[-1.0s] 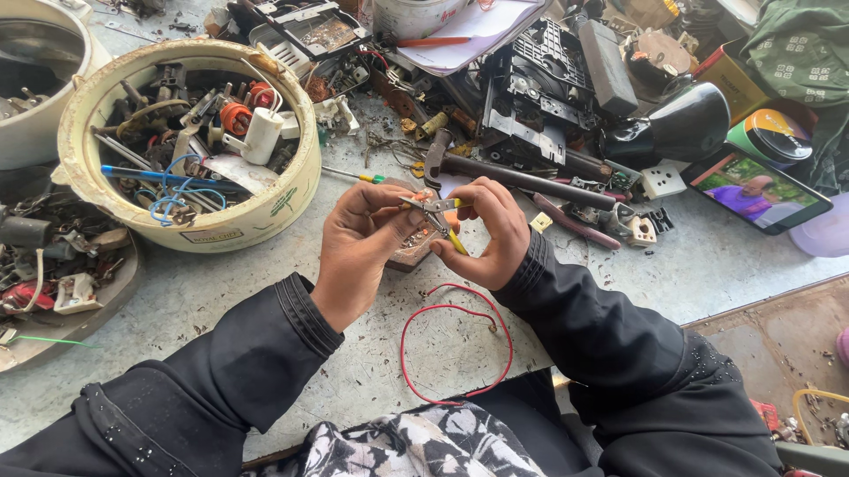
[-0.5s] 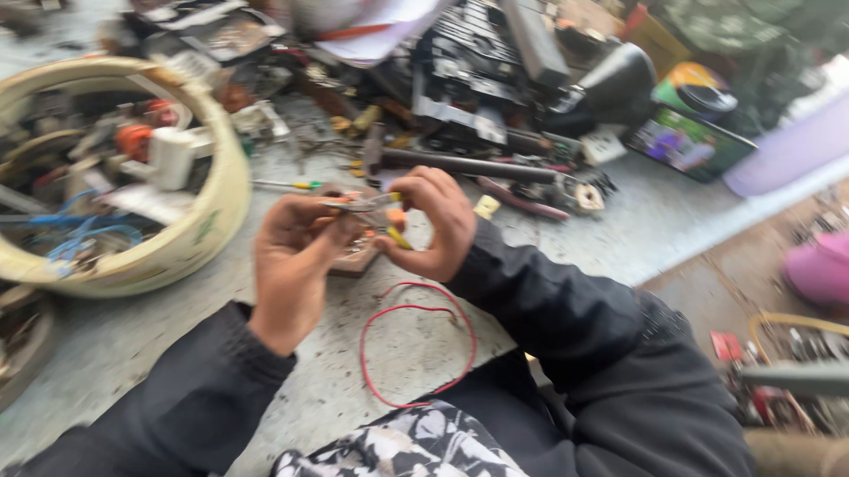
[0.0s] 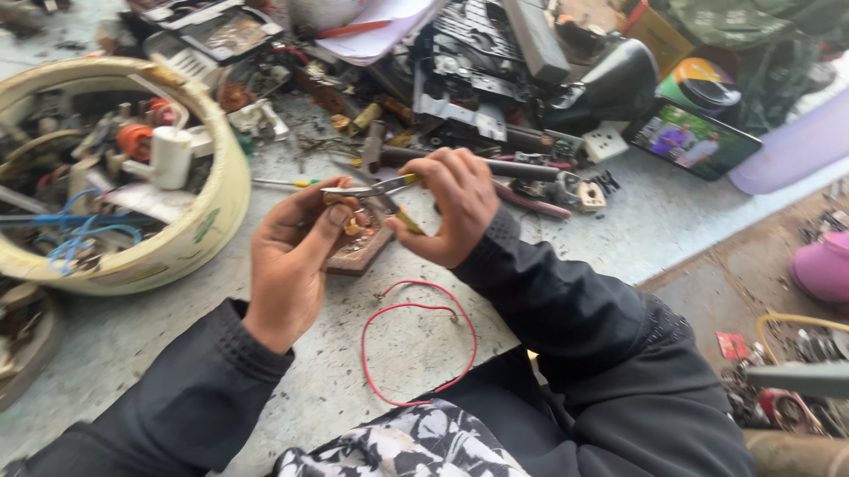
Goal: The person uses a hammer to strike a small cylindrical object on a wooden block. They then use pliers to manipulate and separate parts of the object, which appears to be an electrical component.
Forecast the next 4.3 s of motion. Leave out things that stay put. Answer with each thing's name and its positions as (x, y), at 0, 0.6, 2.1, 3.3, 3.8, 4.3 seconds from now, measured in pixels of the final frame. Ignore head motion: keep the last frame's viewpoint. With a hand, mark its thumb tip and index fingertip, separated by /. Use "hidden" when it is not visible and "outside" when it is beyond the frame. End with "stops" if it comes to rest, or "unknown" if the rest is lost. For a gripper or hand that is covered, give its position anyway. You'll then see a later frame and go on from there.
yellow-handled pliers: (379, 193) (398, 188) (395, 182) (404, 178) (388, 187) (395, 182)
small orange electrical component: (349, 213) (356, 217) (355, 209) (338, 187) (347, 215) (351, 199)
left hand: (336, 212)/(340, 182) (341, 209)/(360, 189) (347, 211)/(348, 182) (336, 201)/(340, 178) (332, 208)/(346, 185) (328, 195)/(342, 170)
right hand: (396, 219)/(410, 168) (416, 208)/(422, 160) (408, 207)/(418, 162) (412, 208)/(420, 168) (397, 214)/(412, 166) (410, 208)/(416, 160)

